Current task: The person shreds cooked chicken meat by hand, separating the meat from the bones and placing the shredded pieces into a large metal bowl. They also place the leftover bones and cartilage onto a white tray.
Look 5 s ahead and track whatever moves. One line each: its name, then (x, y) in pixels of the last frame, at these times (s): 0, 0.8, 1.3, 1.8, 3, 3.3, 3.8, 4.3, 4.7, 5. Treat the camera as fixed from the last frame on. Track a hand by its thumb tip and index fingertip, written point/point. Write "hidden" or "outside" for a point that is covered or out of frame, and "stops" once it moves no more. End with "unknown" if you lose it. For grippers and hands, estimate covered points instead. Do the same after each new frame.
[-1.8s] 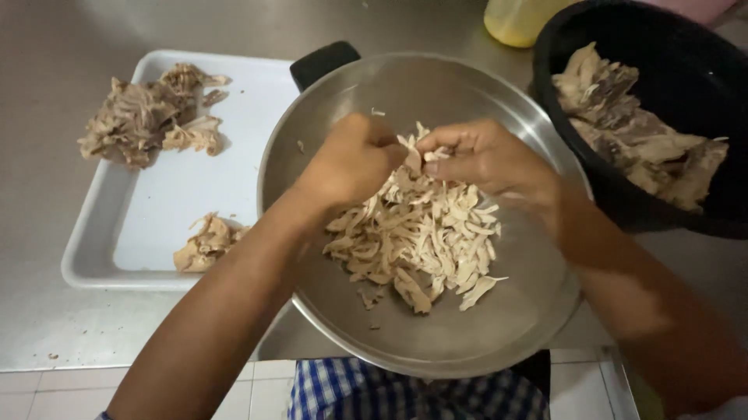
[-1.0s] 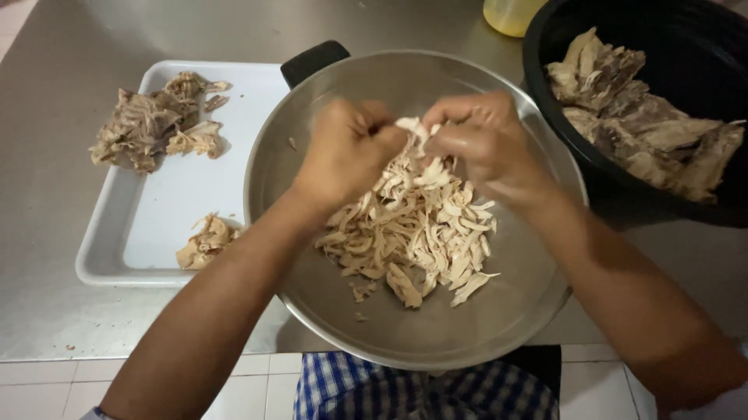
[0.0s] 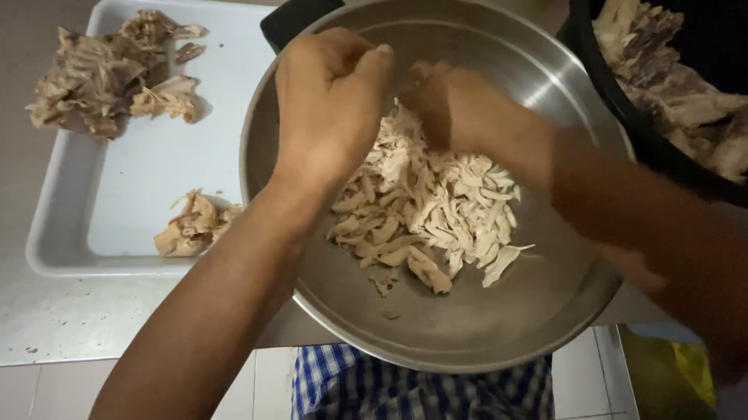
pale chunk of cooked chicken: hidden (409, 121) (418, 78) (425, 67) (450, 79) (462, 78) (437, 64) (449, 87) (426, 72) (443, 73)
left hand: (380, 51)/(368, 90) (376, 70)/(390, 98) (420, 88)/(416, 94) (418, 73)/(415, 77) (441, 93)/(440, 106) (451, 95)/(448, 114) (439, 69)/(444, 86) (453, 102)/(431, 141) (426, 92)/(419, 120) (429, 81)/(434, 116)
right hand: (429, 130)/(407, 107) (422, 141)/(438, 150) (438, 95)/(419, 96) (442, 99)/(424, 82) (464, 94)/(469, 99) (494, 93)/(495, 98) (482, 77)/(487, 94) (452, 104)/(458, 113) (503, 92)/(504, 98) (474, 93)/(477, 88)

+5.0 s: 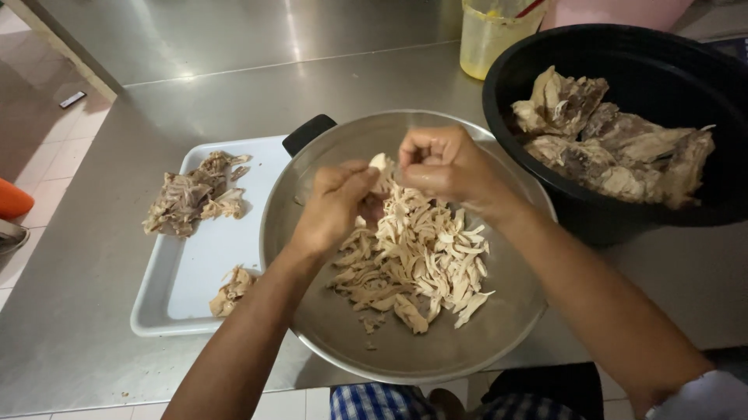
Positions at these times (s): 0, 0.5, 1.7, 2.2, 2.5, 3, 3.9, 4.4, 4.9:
pale chunk of cooked chicken: (380, 167) (395, 173) hidden hidden hidden hidden hidden hidden hidden
oblong piece of cooked chicken: (409, 314) (409, 314) (409, 314) (409, 314) (409, 314) (409, 314) (409, 314) (409, 314) (395, 262)
left hand: (371, 173)/(380, 194) (390, 181)/(391, 198) (327, 166)/(313, 187) (338, 169)/(319, 188) (332, 170)/(320, 190) (372, 176)/(372, 176) (377, 186)/(381, 190) (328, 170)/(322, 184) (334, 170)/(333, 184)
right hand: (398, 176)/(401, 173) (394, 185)/(396, 189) (422, 217)/(430, 214) (393, 230)/(390, 229) (373, 220)/(373, 214) (378, 178)/(367, 164) (389, 177)/(383, 177) (396, 236)/(375, 220) (388, 285)/(384, 274)

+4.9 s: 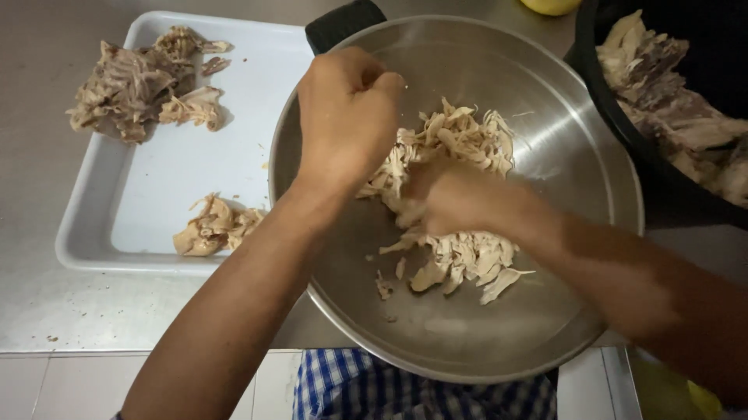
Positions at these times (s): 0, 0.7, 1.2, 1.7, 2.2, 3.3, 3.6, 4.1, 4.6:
oblong piece of cooked chicken: (435, 222) (437, 113) (436, 77) (430, 63) (437, 78) hidden hidden hidden hidden
broad piece of cooked chicken: (428, 275) (428, 275) (428, 275) (428, 275) (428, 275) (417, 262) (441, 133) (474, 104) (459, 117)
left hand: (386, 86)/(380, 107) (422, 104)/(421, 94) (427, 84)/(428, 88) (427, 64)/(432, 63) (423, 96)/(423, 102) (393, 103)/(369, 118) (431, 86)/(425, 136) (484, 87)/(491, 130) (458, 104)/(461, 115)
right hand: (407, 242)/(401, 228) (446, 111)/(429, 99) (451, 89)/(443, 81) (441, 88)/(435, 79) (439, 97)/(441, 103) (441, 270)/(445, 267) (448, 141)/(443, 135) (501, 113)/(488, 109) (479, 112)/(469, 86)

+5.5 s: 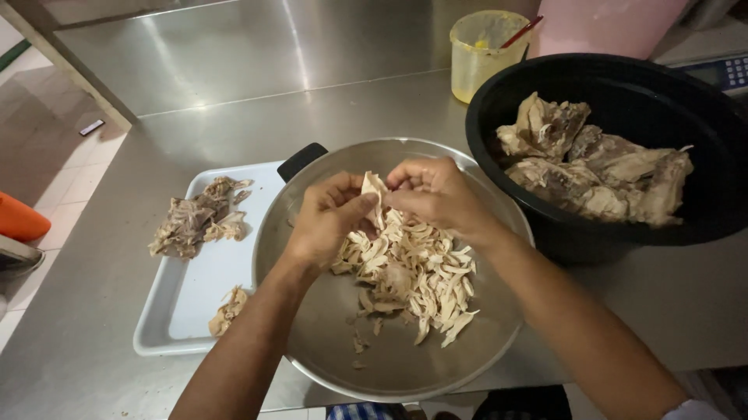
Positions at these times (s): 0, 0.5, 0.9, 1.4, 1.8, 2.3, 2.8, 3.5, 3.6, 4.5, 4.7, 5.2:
broad piece of cooked chicken: (374, 196) (377, 195) (380, 199) (363, 184) (378, 196) (340, 176) (373, 193) (374, 196) (372, 195) (373, 193) (355, 182) (376, 191)
left hand: (376, 197)/(377, 185) (376, 195)/(382, 191) (380, 199)/(385, 198) (359, 180)/(364, 178) (381, 195)/(383, 193) (346, 175)/(353, 180) (377, 199)/(375, 195) (379, 197)/(380, 210) (375, 198)/(377, 209) (375, 200)/(376, 208) (363, 190)/(361, 196) (384, 194)/(378, 216)
right hand: (384, 201)/(380, 187) (394, 194)/(394, 196) (386, 200)/(391, 200) (404, 178)/(404, 183) (392, 200)/(387, 202) (411, 192)/(405, 190) (393, 190)/(391, 186) (386, 205)/(387, 198) (387, 201)/(388, 197) (392, 196)/(388, 197) (412, 181)/(405, 179) (386, 206)/(393, 208)

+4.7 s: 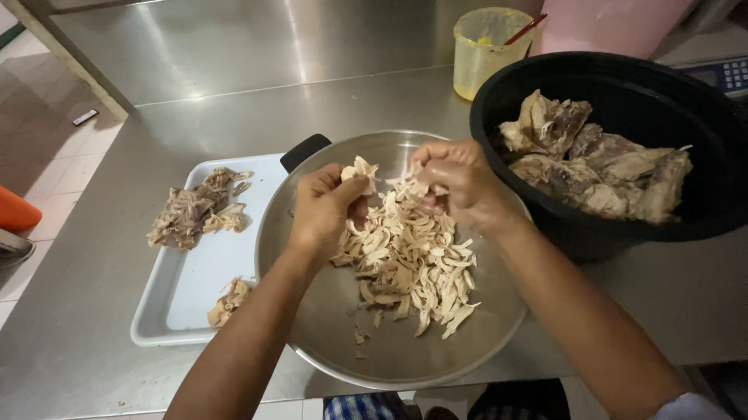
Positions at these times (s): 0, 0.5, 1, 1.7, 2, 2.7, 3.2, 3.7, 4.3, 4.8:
broad piece of cooked chicken: (360, 174) (381, 183) (380, 180) (382, 186) (365, 185) (373, 178) (381, 181) (387, 178) (394, 185) hidden
left hand: (367, 182)/(365, 189) (389, 187)/(382, 209) (383, 188)/(380, 203) (384, 188)/(382, 204) (377, 188)/(372, 207) (378, 184)/(380, 180) (382, 189)/(385, 193) (381, 180)/(383, 191) (392, 198)/(388, 203) (320, 207)/(301, 230)
right hand: (417, 174)/(410, 172) (390, 198)/(397, 201) (398, 187)/(396, 184) (389, 197)/(391, 196) (404, 178)/(404, 183) (402, 188)/(404, 187) (381, 199)/(381, 192) (385, 190)/(392, 194) (402, 199)/(396, 198) (397, 221)/(405, 218)

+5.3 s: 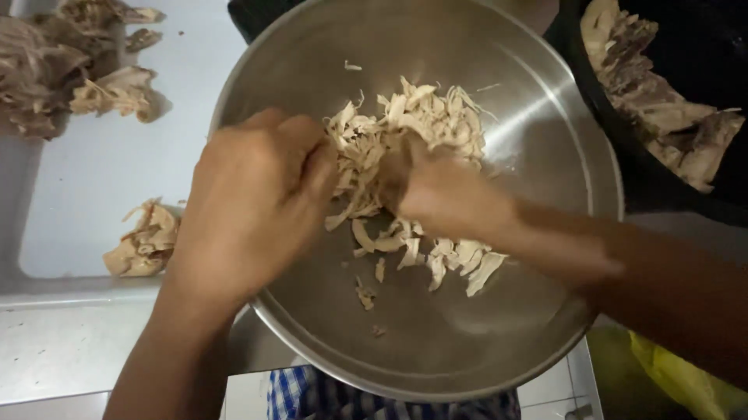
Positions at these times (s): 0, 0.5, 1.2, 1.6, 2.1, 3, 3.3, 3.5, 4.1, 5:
handful of chicken shreds: hidden (452, 95) (444, 123) (434, 119) (410, 121) (462, 108) hidden hidden hidden hidden
clump of curled chicken strips: hidden hidden hidden hidden hidden hidden hidden (383, 232) (406, 147) hidden
left hand: (319, 152)/(309, 185) (337, 144)/(319, 180) (339, 137)/(326, 159) (342, 134)/(334, 150) (402, 136)/(372, 168) (378, 109)/(378, 134) (322, 89)/(320, 128) (316, 88)/(279, 127) (344, 118)/(322, 155) (306, 86)/(308, 112)
right hand: (422, 202)/(402, 192) (451, 117)/(442, 114) (465, 123)/(417, 101) (438, 144)/(405, 105) (413, 144)/(405, 133) (470, 99)/(463, 110) (389, 213)/(367, 197) (410, 229)/(397, 233) (406, 128)/(401, 134) (384, 243)/(353, 204)

